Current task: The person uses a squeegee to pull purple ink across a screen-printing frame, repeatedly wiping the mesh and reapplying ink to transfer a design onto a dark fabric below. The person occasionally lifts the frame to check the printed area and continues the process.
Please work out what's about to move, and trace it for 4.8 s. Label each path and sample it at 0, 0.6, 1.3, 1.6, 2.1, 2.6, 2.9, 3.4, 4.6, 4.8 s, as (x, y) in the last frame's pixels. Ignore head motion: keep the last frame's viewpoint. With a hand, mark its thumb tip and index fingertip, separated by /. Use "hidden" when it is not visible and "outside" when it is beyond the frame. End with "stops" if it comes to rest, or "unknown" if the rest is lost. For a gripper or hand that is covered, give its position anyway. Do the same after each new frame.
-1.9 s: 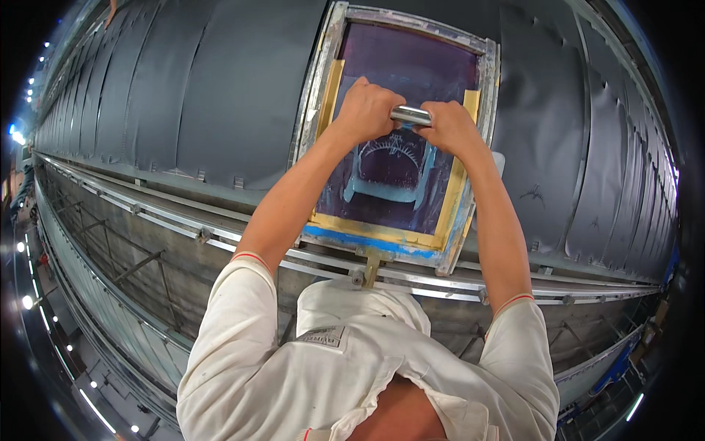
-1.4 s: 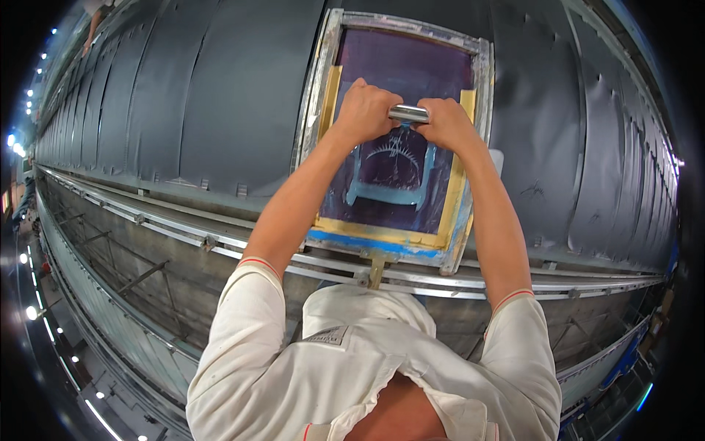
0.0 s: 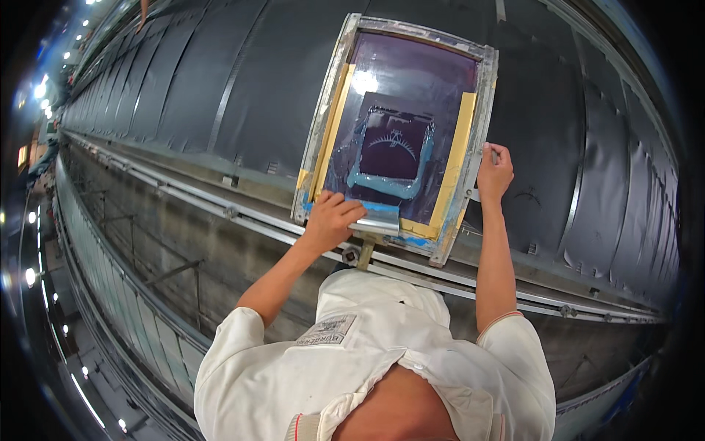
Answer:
metal-handled squeegee with blue blade: (370, 222) (401, 141) (400, 146) (394, 174) (404, 120) (385, 189) (372, 227) (406, 122) (409, 110) (410, 114)
left hand: (349, 226)/(364, 213) (390, 152)/(389, 142) (390, 154)/(387, 142) (385, 173)/(383, 164) (392, 130)/(396, 121) (363, 194)/(378, 180) (352, 228)/(366, 217) (391, 127)/(395, 120) (401, 120)/(400, 106) (401, 126)/(400, 114)
right hand: (485, 145)/(487, 148) (412, 157)/(419, 149) (416, 159)/(418, 151) (407, 181)/(413, 168) (485, 150)/(487, 155) (484, 150)/(481, 153) (489, 155)/(487, 157) (422, 124)/(431, 116) (419, 124)/(422, 118) (419, 128)/(422, 121)

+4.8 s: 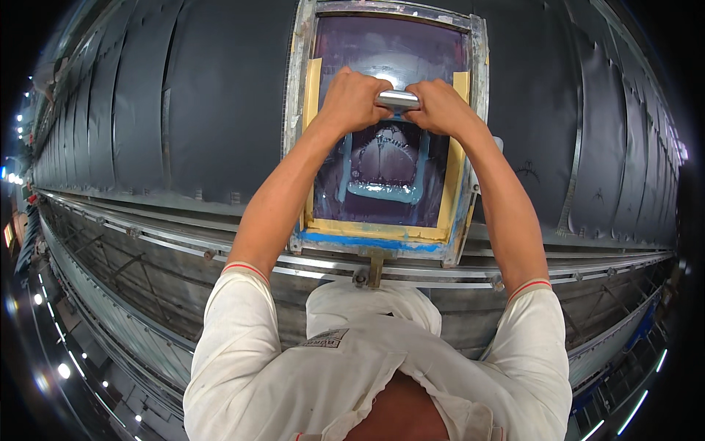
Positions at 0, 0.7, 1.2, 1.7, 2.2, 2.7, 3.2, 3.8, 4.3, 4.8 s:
metal-handled squeegee with blue blade: (395, 100) (398, 126) (345, 198) (351, 182) (280, 162) (308, 137) (337, 111) (333, 151) (330, 152) (335, 156)
metal screen-printing frame with purple mesh: (387, 130) (386, 127) (351, 118) (332, 119) (334, 119) (330, 120) (325, 117) stops
left hand: (388, 116)/(383, 102) (381, 133)/(388, 120) (318, 202)/(335, 182) (341, 178)/(353, 182) (278, 188)/(271, 180) (307, 155)/(296, 151) (319, 119)/(325, 109) (311, 147)/(317, 143) (311, 151)/(315, 144) (315, 156)/(318, 151)
right hand: (409, 114)/(411, 105) (492, 127)/(490, 131) (466, 115)/(464, 115) (440, 110)/(442, 111) (433, 109)/(436, 109) (439, 109)/(439, 112) (403, 108)/(413, 97) (353, 153)/(350, 144) (349, 159)/(346, 148) (352, 163)/(348, 150)

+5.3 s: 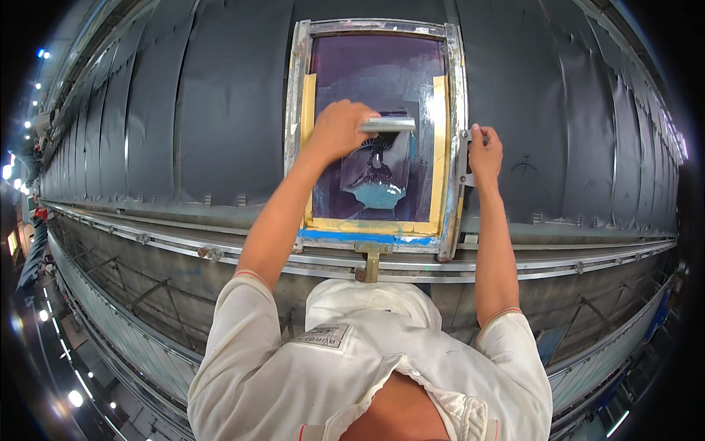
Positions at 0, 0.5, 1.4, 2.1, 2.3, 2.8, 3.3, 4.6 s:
metal-handled squeegee with blue blade: (383, 125) (360, 202) (366, 114) (366, 151) (364, 177) (370, 105) (371, 125) (358, 147)
metal screen-printing frame with purple mesh: (377, 136) (356, 135) (358, 129) stops
left hand: (364, 133)/(376, 122) (338, 205)/(351, 190) (349, 123)/(351, 116) (350, 155)/(351, 151) (346, 177)/(347, 172) (359, 119)/(355, 111) (351, 138)/(348, 130) (344, 156)/(342, 146)
right hand: (474, 128)/(472, 135) (465, 122)/(461, 127) (382, 121)/(389, 109) (382, 160)/(383, 150) (379, 181)/(380, 172) (382, 121)/(385, 111) (457, 124)/(469, 119) (441, 118)/(450, 114)

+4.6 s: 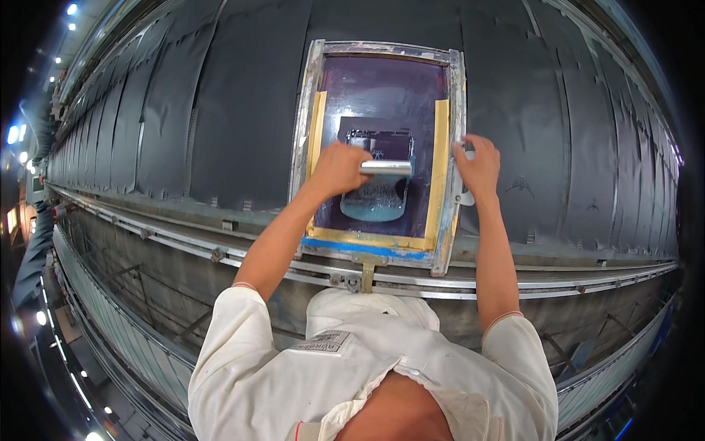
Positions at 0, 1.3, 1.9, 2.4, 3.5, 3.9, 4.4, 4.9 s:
metal-handled squeegee with blue blade: (381, 168) (389, 130) (387, 134) (375, 211) (384, 128) (382, 153) (383, 158) (378, 189)
left hand: (369, 175)/(367, 166) (379, 138)/(375, 132) (373, 143)/(374, 137) (351, 217)/(367, 202) (372, 138)/(375, 131) (372, 161)/(371, 152) (370, 165)/(371, 154) (368, 191)/(366, 182)
right hand: (452, 142)/(460, 138) (404, 143)/(403, 134) (471, 144)/(478, 145) (479, 137)/(478, 143) (400, 140)/(402, 129) (397, 165)/(399, 155) (397, 169)/(399, 159) (389, 197)/(392, 184)

